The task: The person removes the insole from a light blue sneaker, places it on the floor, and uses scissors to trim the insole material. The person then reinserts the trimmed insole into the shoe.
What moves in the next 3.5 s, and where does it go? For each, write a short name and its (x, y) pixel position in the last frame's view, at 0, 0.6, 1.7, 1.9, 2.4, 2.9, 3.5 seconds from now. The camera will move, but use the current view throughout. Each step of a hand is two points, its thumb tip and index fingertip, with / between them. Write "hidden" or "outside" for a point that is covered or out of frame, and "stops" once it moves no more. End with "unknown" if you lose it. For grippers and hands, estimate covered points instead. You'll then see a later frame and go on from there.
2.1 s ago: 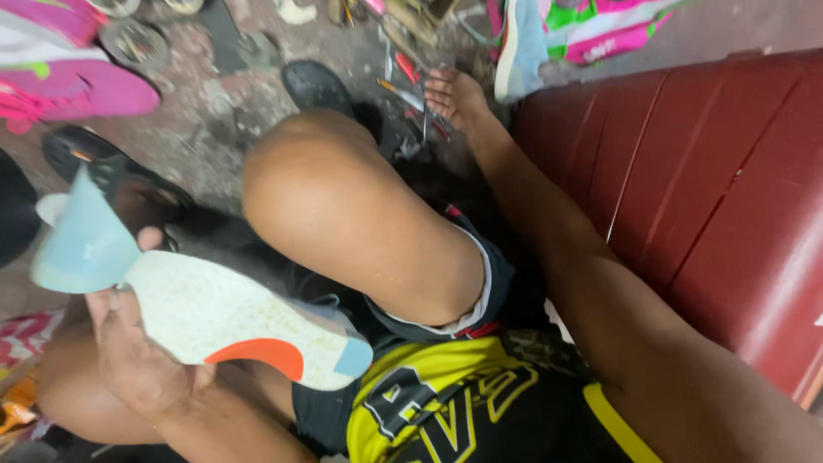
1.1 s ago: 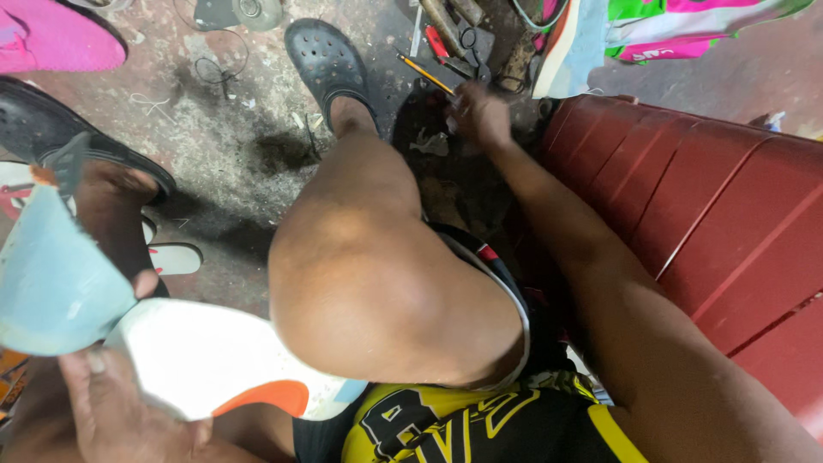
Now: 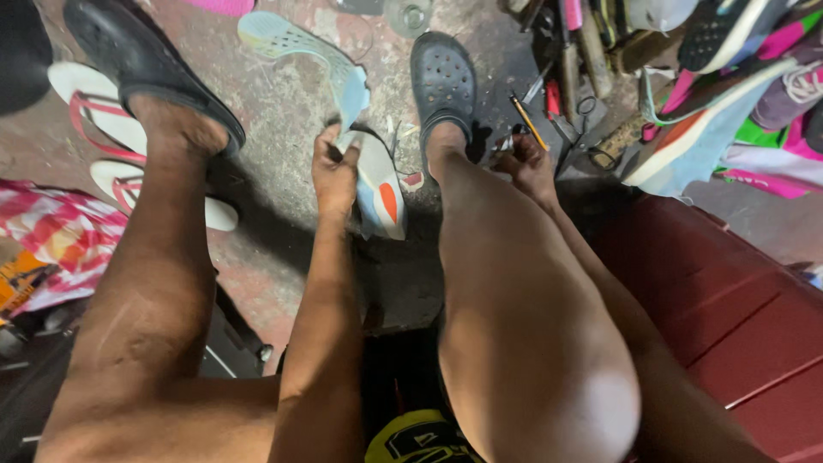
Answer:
light blue perforated insole: (315, 58) (339, 78) (304, 99) (300, 102) (295, 99) stops
small grey-white rag: (504, 148) (434, 127) (373, 124) (394, 112) (396, 102) (401, 96) (405, 95)
left hand: (364, 120)/(344, 98) (327, 103)/(324, 91) (298, 105)/(305, 98) (275, 113)/(272, 125) (391, 85)/(389, 71) (406, 82)/(398, 66) (422, 90)/(401, 69)
right hand: (488, 138)/(487, 133) (415, 105)/(419, 97) (368, 147)/(355, 108) (386, 127)/(373, 108) (369, 73)/(372, 69) (402, 66)/(393, 66) (395, 84)/(389, 76)

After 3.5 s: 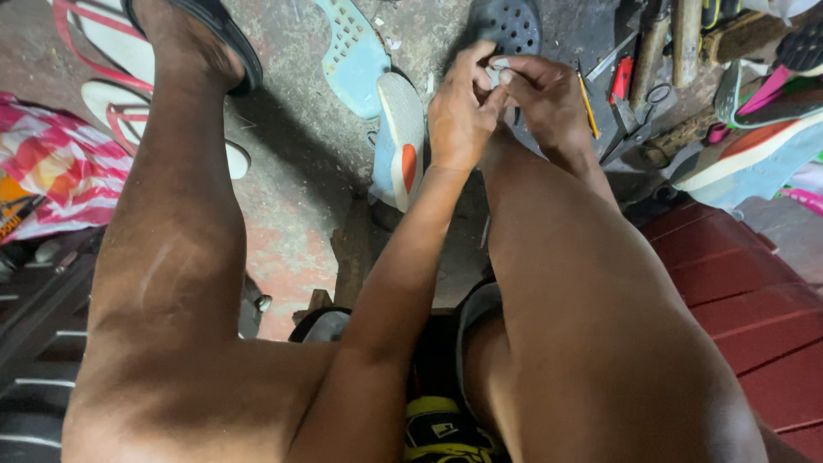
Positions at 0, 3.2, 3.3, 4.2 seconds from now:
light blue perforated insole: (352, 58) (352, 58) (352, 58) (312, 235)
small grey-white rag: (496, 73) outside outside outside
right hand: (488, 59)/(481, 47) outside outside outside

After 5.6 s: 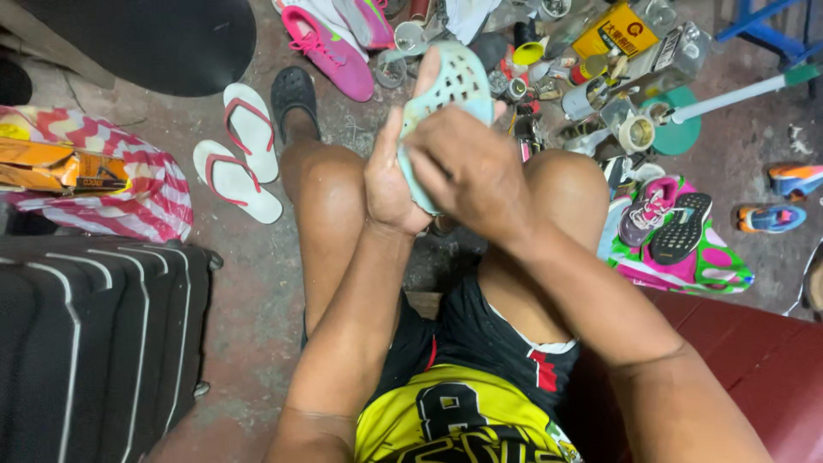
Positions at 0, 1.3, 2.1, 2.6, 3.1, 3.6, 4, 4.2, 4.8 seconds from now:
light blue perforated insole: (446, 109) (430, 124) (418, 142) (548, 103) (583, 98) (566, 123) (548, 144) (536, 151) (516, 175)
small grey-white rag: hidden hidden (503, 156) (550, 231) hidden hidden hidden hidden hidden
dark metal scissors: (526, 230) (526, 230) (526, 230) (526, 230) (526, 230) (530, 240) (566, 203) (587, 170) (520, 188)
left hand: (393, 107)/(437, 54) (352, 103)/(417, 52) (348, 111)/(404, 81) (520, 100)/(508, 59) (571, 102)/(536, 78) (537, 118)/(537, 97) (535, 145)/(536, 109) (522, 146)/(527, 112) (518, 152)/(515, 126)
right hand: (415, 145)/(416, 129) (412, 184)/(407, 174) (541, 152)/(541, 151) (554, 216)/(548, 217) (550, 197)/(571, 190) (561, 200)/(576, 194) (601, 168)/(605, 174) (635, 138)/(635, 146) (561, 187)/(586, 186)

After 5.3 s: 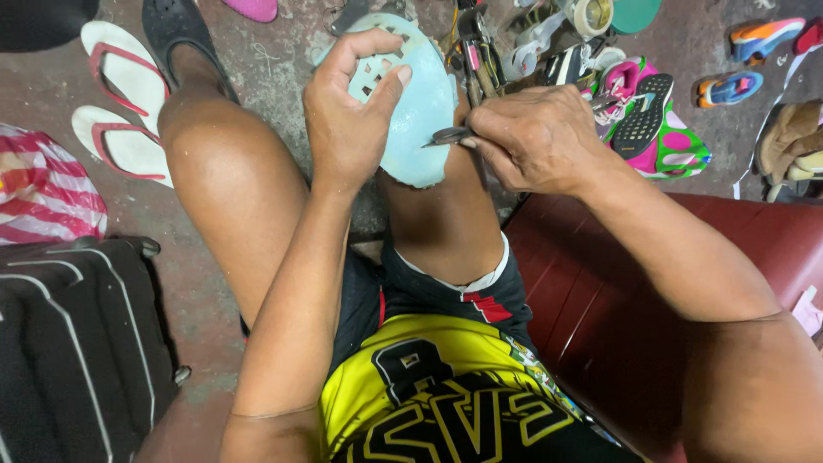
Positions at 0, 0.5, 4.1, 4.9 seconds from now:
light blue perforated insole: (411, 103) (418, 93) (443, 80) (451, 95)
dark metal scissors: (460, 135) (466, 106) (457, 94) (469, 141)
left hand: (402, 69)/(392, 42) (415, 56)/(403, 29) (436, 51)/(415, 41) (447, 68)/(422, 65)
right hand: (473, 138)/(496, 130) (472, 115)/(504, 114) (465, 112)/(491, 110) (477, 153)/(503, 135)

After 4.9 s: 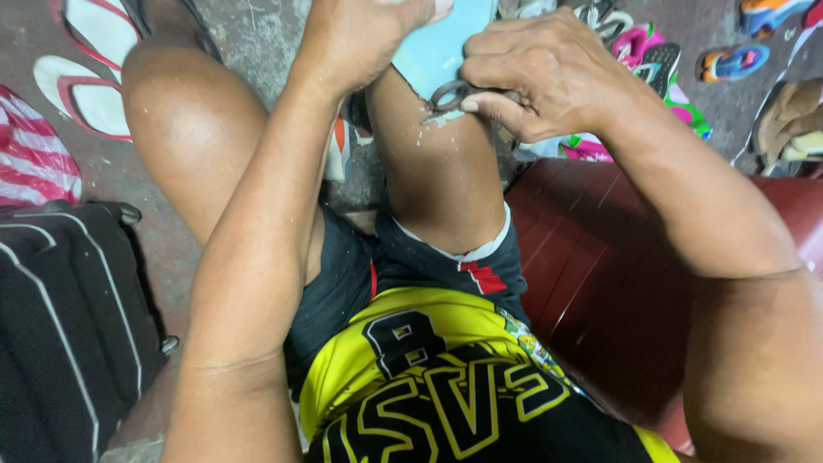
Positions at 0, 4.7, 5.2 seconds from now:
dark metal scissors: (463, 96) (432, 108) (452, 131)
right hand: (470, 102)/(498, 81) (453, 115)/(467, 102) (475, 130)/(481, 118)

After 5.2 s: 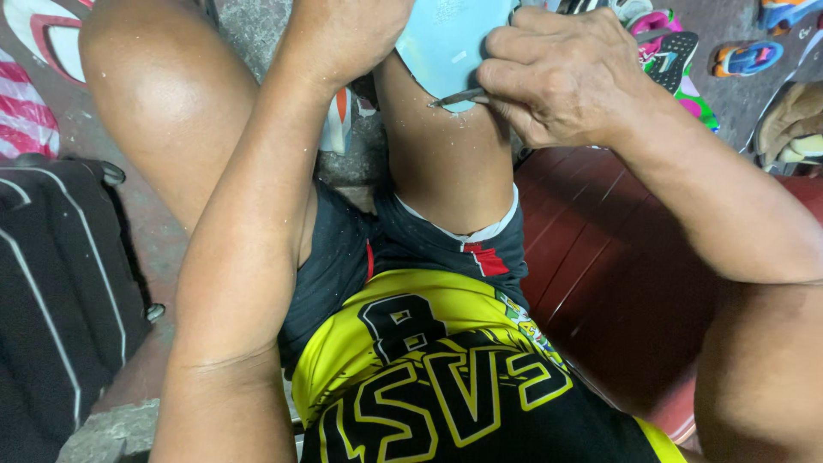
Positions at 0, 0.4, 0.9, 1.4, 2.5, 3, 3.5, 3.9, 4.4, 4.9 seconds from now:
light blue perforated insole: hidden hidden outside (502, 83) (440, 85) (433, 53) (437, 36) (428, 40) (448, 13) (541, 84)
dark metal scissors: (469, 96) (528, 60) outside outside (502, 4) outside (496, 22) outside (617, 34) (687, 35)
right hand: (495, 97)/(504, 83) (545, 70)/(577, 53) outside (551, 16)/outside (507, 38)/(541, 34) (506, 1)/outside (502, 28)/(536, 12) (492, 34)/(527, 24) (618, 5)/outside (602, 88)/(611, 8)

